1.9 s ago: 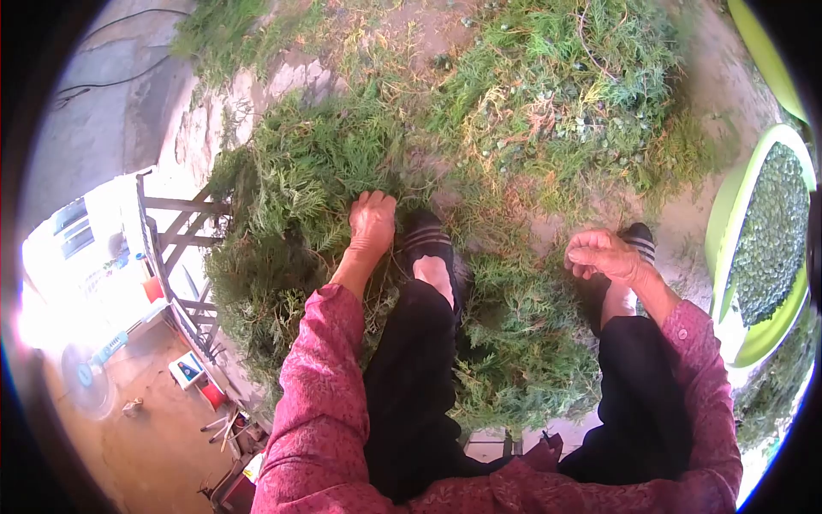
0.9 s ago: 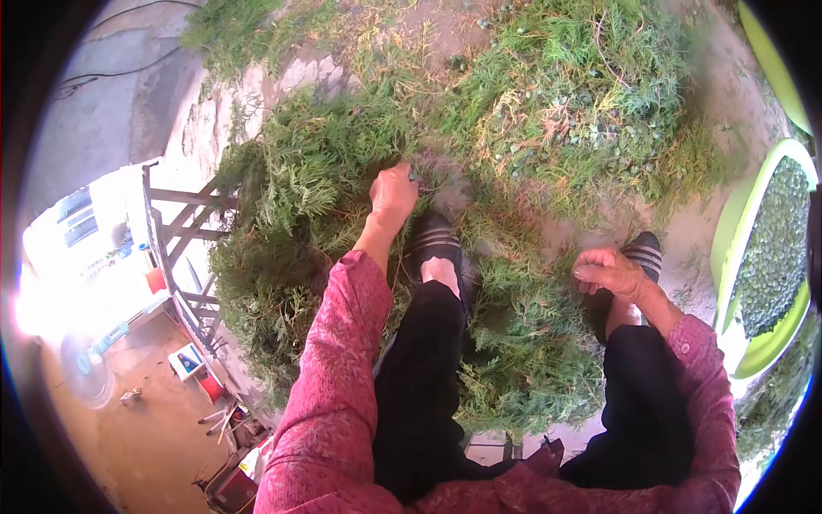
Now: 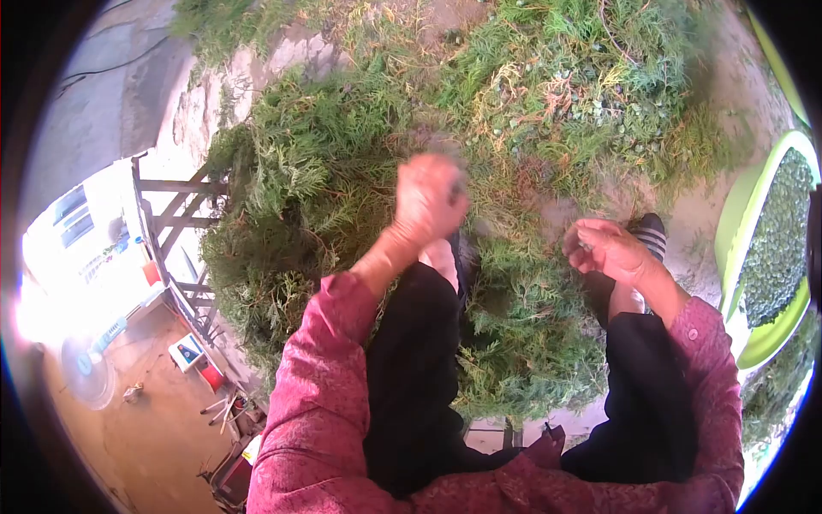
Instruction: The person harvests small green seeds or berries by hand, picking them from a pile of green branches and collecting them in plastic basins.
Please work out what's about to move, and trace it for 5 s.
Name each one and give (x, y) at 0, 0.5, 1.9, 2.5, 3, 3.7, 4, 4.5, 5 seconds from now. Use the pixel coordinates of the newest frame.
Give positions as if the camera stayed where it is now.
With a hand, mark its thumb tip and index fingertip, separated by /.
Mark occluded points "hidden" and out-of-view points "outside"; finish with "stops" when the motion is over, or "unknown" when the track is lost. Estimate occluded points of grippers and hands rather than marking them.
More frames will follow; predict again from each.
small green sprig with berries: hidden hidden hidden (563, 225) (562, 245) (557, 299) outside hidden hidden
left hand: (459, 191)/(455, 182) (530, 188)/(518, 141) (515, 310)/(531, 276) (497, 219)/(498, 210) (499, 213)/(501, 201) (544, 304)/(548, 295) outside outside outside
right hand: (583, 230)/(572, 239) (571, 233)/(561, 250) (554, 204)/(560, 198) (570, 229)/(565, 230) (541, 238)/(540, 233) (562, 272)/(556, 273) outside outside unknown

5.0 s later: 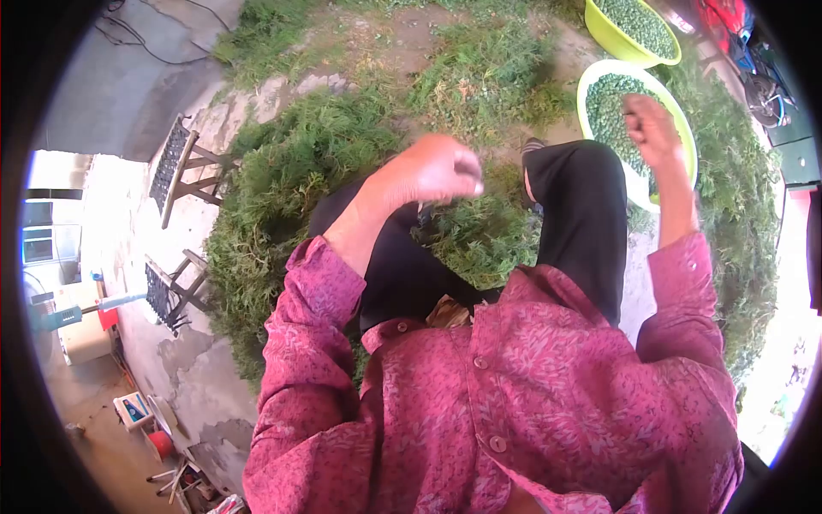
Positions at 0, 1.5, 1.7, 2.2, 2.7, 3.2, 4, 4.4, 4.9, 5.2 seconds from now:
left hand: (476, 194)/(475, 179) (364, 48)/(374, 54) (372, 44)/(381, 51) (397, 57)/(405, 58) (487, 108)/(491, 89) (451, 111)/(452, 90) (456, 112)/(451, 92) (455, 116)/(449, 97) (442, 98)/(430, 86) (475, 103)/(467, 101)
right hand: (628, 98)/(626, 98) (475, 193)/(475, 176) (444, 165)/(448, 145) (466, 168)/(470, 169) (471, 152)/(479, 152) (479, 135)/(477, 139) (515, 181)/(523, 180) (503, 181)/(513, 181) (522, 134)/(520, 136) (499, 104)/(487, 108)

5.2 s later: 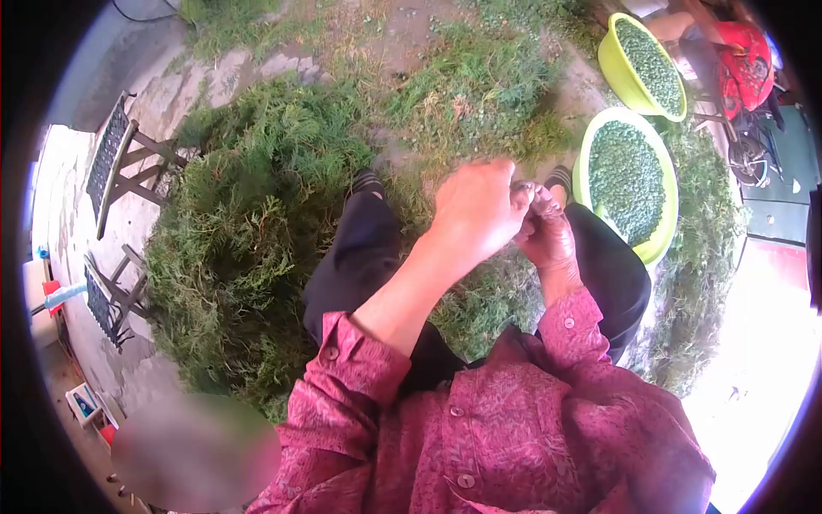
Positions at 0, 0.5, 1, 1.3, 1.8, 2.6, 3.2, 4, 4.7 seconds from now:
small green sprig with berries: hidden hidden hidden hidden (520, 225) (529, 217) (506, 216) (527, 223) (531, 249)
left hand: (515, 188)/(503, 179) (543, 221)/(534, 225) (521, 193)/(516, 201) (521, 198)/(517, 207) (513, 188)/(508, 193) (518, 217)/(521, 197) (507, 218)/(502, 214) (512, 238)/(506, 238) (521, 251)/(514, 257)
right hand: (540, 192)/(521, 189) (559, 207)/(550, 201) (539, 194)/(539, 195) (483, 226)/(493, 223) (530, 220)/(526, 216) (514, 237)/(515, 215) (540, 227)/(545, 214) (533, 227)/(533, 218) (536, 227)/(534, 228)

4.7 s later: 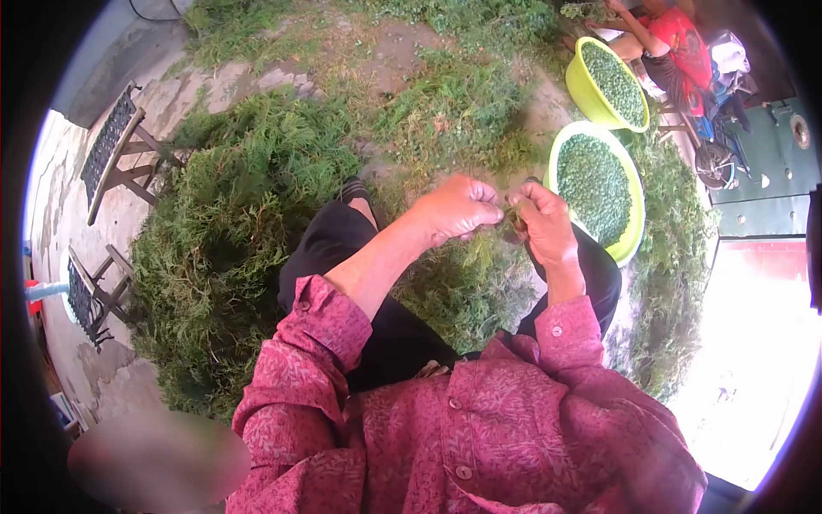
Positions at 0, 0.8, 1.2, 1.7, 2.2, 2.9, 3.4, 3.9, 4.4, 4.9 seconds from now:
small green sprig with berries: (511, 215) (502, 198) hidden hidden hidden hidden hidden hidden hidden hidden
left hand: (504, 214)/(497, 220) (497, 190)/(488, 197) (478, 240)/(473, 226) (468, 195)/(452, 181) (467, 220)/(458, 208) (470, 214)/(470, 200) (470, 221)/(471, 209) (463, 219)/(463, 210) stops
right hand: (514, 197)/(512, 199) (501, 201)/(503, 212) (581, 193)/(582, 189) (596, 210)/(603, 209) (512, 177)/(516, 172) (451, 178)/(450, 170) (438, 174)/(438, 167) (458, 163)/(449, 163) (427, 174)/(431, 171) (448, 158)/(447, 162)

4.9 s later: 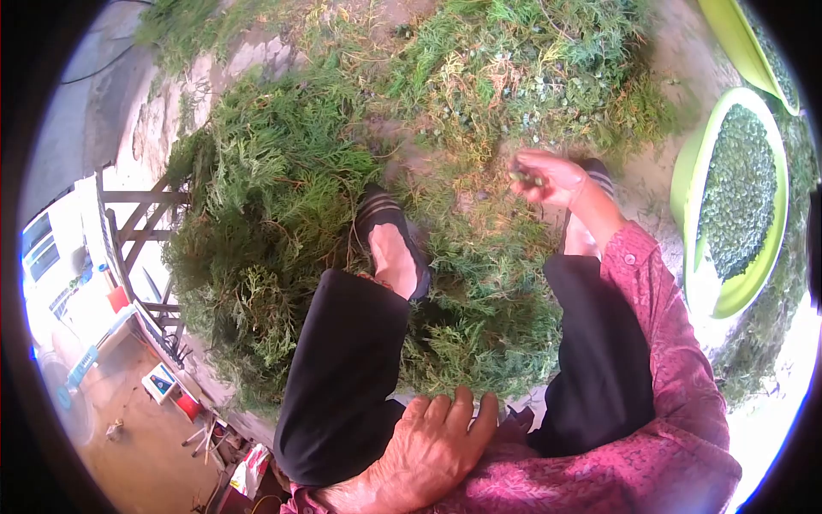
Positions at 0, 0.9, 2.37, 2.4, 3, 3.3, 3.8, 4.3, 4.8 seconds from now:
handful of green berries: (528, 179) (511, 162) hidden hidden hidden hidden (523, 212) (514, 206) (506, 200)
right hand: (518, 156)/(517, 163) (496, 171)/(494, 172) (523, 149)/(516, 119) (519, 149)/(511, 119) (528, 153)/(530, 140) (531, 187)/(534, 180) (522, 208)/(518, 210) (461, 155)/(454, 148) (508, 189)/(503, 181)

